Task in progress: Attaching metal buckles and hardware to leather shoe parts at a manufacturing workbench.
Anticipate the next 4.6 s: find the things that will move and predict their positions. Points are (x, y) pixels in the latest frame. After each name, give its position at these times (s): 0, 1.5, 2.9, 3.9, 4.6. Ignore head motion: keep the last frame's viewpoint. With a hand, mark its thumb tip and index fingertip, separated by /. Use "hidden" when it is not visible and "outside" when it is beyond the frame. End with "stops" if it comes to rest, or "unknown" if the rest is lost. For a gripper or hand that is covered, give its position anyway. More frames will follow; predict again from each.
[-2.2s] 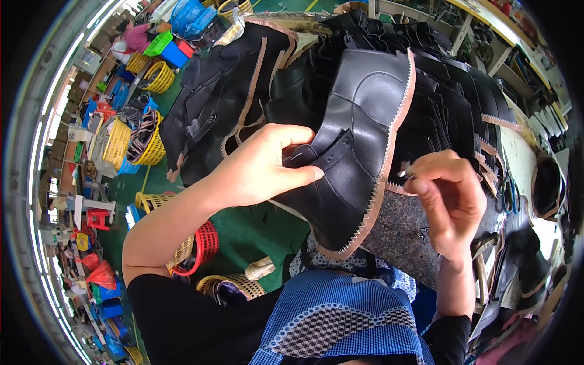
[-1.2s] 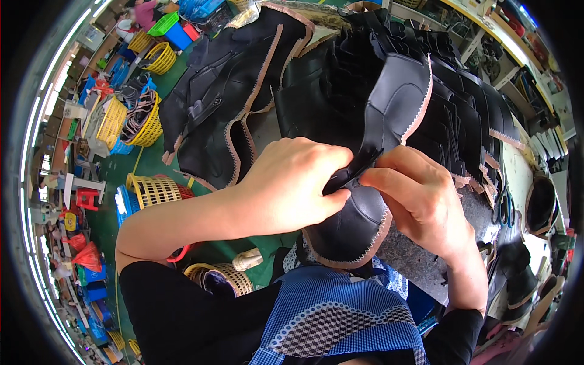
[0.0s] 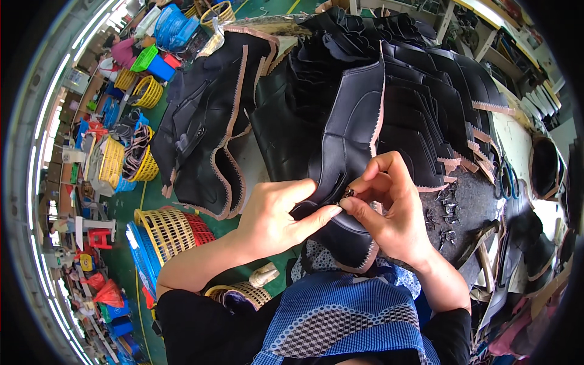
black leather shoe upper with tan trim: (345, 162) (338, 162) (380, 141) (341, 219) (341, 217)
left hand: (334, 210)/(307, 206) (342, 224)/(334, 207) (326, 223)/(330, 211) (320, 238)/(327, 237) (323, 248)/(337, 243)
right hand: (348, 201)/(368, 177) (351, 209)/(355, 200) (363, 211)/(349, 185) (367, 246)/(352, 227) (363, 248)/(353, 224)

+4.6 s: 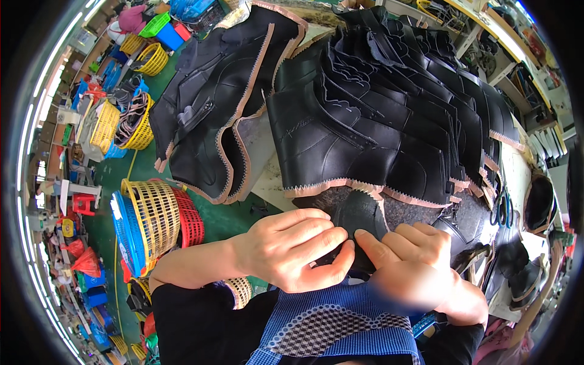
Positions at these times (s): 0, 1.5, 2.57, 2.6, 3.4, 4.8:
black leather shoe upper with tan trim: (358, 224) (370, 296) (330, 286) (330, 287) (334, 287) (350, 301)
left hand: (334, 252)/(351, 250) (333, 308)/(340, 309) (321, 311)/(325, 310) (321, 312)/(325, 310) (323, 315)/(329, 313) (346, 297)/(338, 296)
right hand: (374, 257)/(369, 233) (415, 240)/(419, 231) (338, 332)/(338, 308) (338, 332)/(338, 309) (345, 332)/(340, 307) (355, 323)/(353, 308)

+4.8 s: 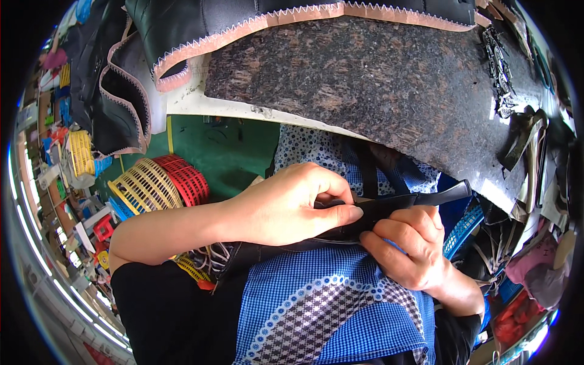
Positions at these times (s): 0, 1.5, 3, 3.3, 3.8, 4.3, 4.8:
black leather shoe upper with tan trim: (360, 224) (337, 235) (348, 207) (364, 215) (373, 217) stops
small metal buckle: hidden (363, 206) hidden (359, 235) stops
left hand: (352, 220)/(340, 219) (352, 217)/(343, 221) (332, 250)/(348, 239) (347, 244)/(345, 222) (349, 249)/(349, 227) (350, 247)/(350, 227) (353, 252)/(341, 233)
right hand: (377, 257)/(368, 237) (373, 251)/(360, 238) (388, 255)/(380, 238) (377, 237)/(378, 227) (371, 247)/(376, 233) (368, 243)/(376, 236) (373, 241)/(384, 226)

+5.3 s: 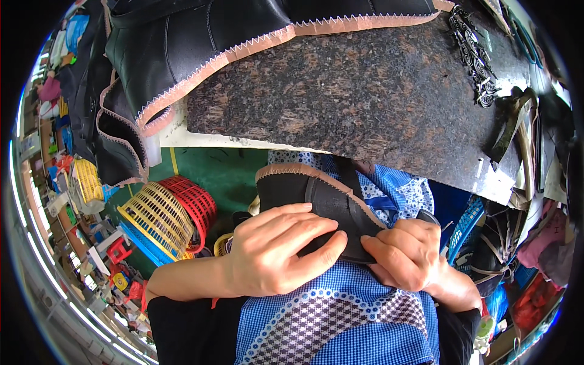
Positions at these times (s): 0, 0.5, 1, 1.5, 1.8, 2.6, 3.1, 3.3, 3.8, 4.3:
black leather shoe upper with tan trim: (345, 215) (340, 215) (334, 211) (324, 208) (315, 199) (359, 194) (72, 153) (106, 117) (80, 115) (80, 115)
small metal buckle: hidden hidden hidden hidden hidden hidden (38, 141) (102, 121) hidden hidden
small metal buckle: hidden hidden hidden hidden hidden hidden hidden hidden (444, 28) (444, 58)
left hand: (329, 249)/(341, 237) (328, 251)/(342, 241) (323, 254)/(336, 244) (312, 249)/(319, 245) (308, 241)/(317, 234) (329, 235)/(317, 223) (48, 149)/(49, 129) (99, 128)/(97, 125) (44, 149)/(44, 135) (430, 114)/(451, 78)
right hand: (372, 254)/(369, 239) (365, 262)/(360, 237) (361, 258)/(351, 240) (353, 260)/(343, 235) (350, 252)/(330, 221) (342, 235)/(335, 223) unknown

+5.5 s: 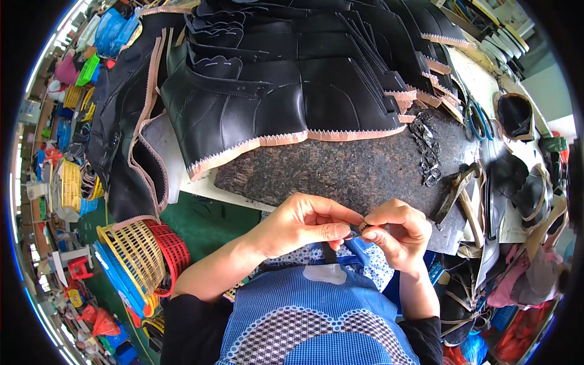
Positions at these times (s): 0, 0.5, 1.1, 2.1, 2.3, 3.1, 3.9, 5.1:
small metal buckle: (357, 230) (358, 256) (361, 249) (359, 219) (338, 201) (340, 231) (292, 237) (308, 236)
black leather shoe upper with tan trim: (274, 108) (274, 108) (274, 108) (261, 111) (273, 120) (314, 192) (321, 198) (330, 201)
left hand: (347, 232)/(362, 220) (343, 264)/(355, 258) (334, 243)/(349, 246) (230, 90)/(231, 56) (235, 101)/(227, 63) (273, 228)/(265, 220) (280, 245)/(279, 233) (298, 253)/(281, 241)
right hand: (362, 234)/(370, 225) (364, 260)/(376, 253) (364, 255)/(381, 249) (362, 224)/(367, 215) (347, 207)/(347, 197) (340, 222)/(344, 212) (316, 240)/(301, 231) (311, 241)/(319, 230)

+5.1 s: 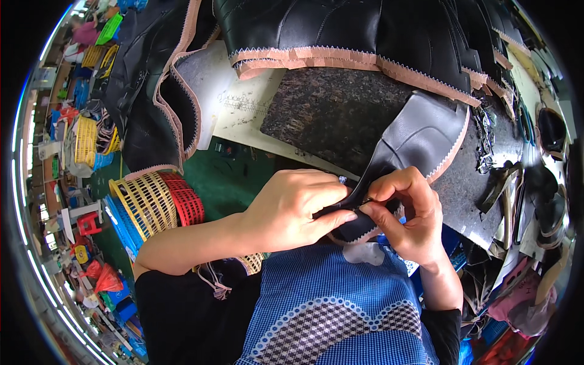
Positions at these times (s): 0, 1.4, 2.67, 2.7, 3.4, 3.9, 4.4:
small metal buckle: (364, 203) hidden (367, 220) (367, 220) (366, 220) hidden hidden
black leather shoe upper with tan trim: (383, 169) (387, 188) (373, 192) (373, 192) (377, 189) (369, 229) (377, 234)
left hand: (349, 222)/(332, 205) (364, 212)/(342, 223) (350, 232)/(342, 221) (348, 233)/(341, 221) (351, 234)/(342, 219) (347, 237)/(349, 231) (345, 238)/(351, 236)
right hand: (365, 210)/(379, 197) (379, 225)/(373, 218) (368, 227)/(377, 217) (368, 227)/(377, 218) (377, 227)/(381, 212) (389, 242)/(390, 224) (396, 252)/(383, 231)

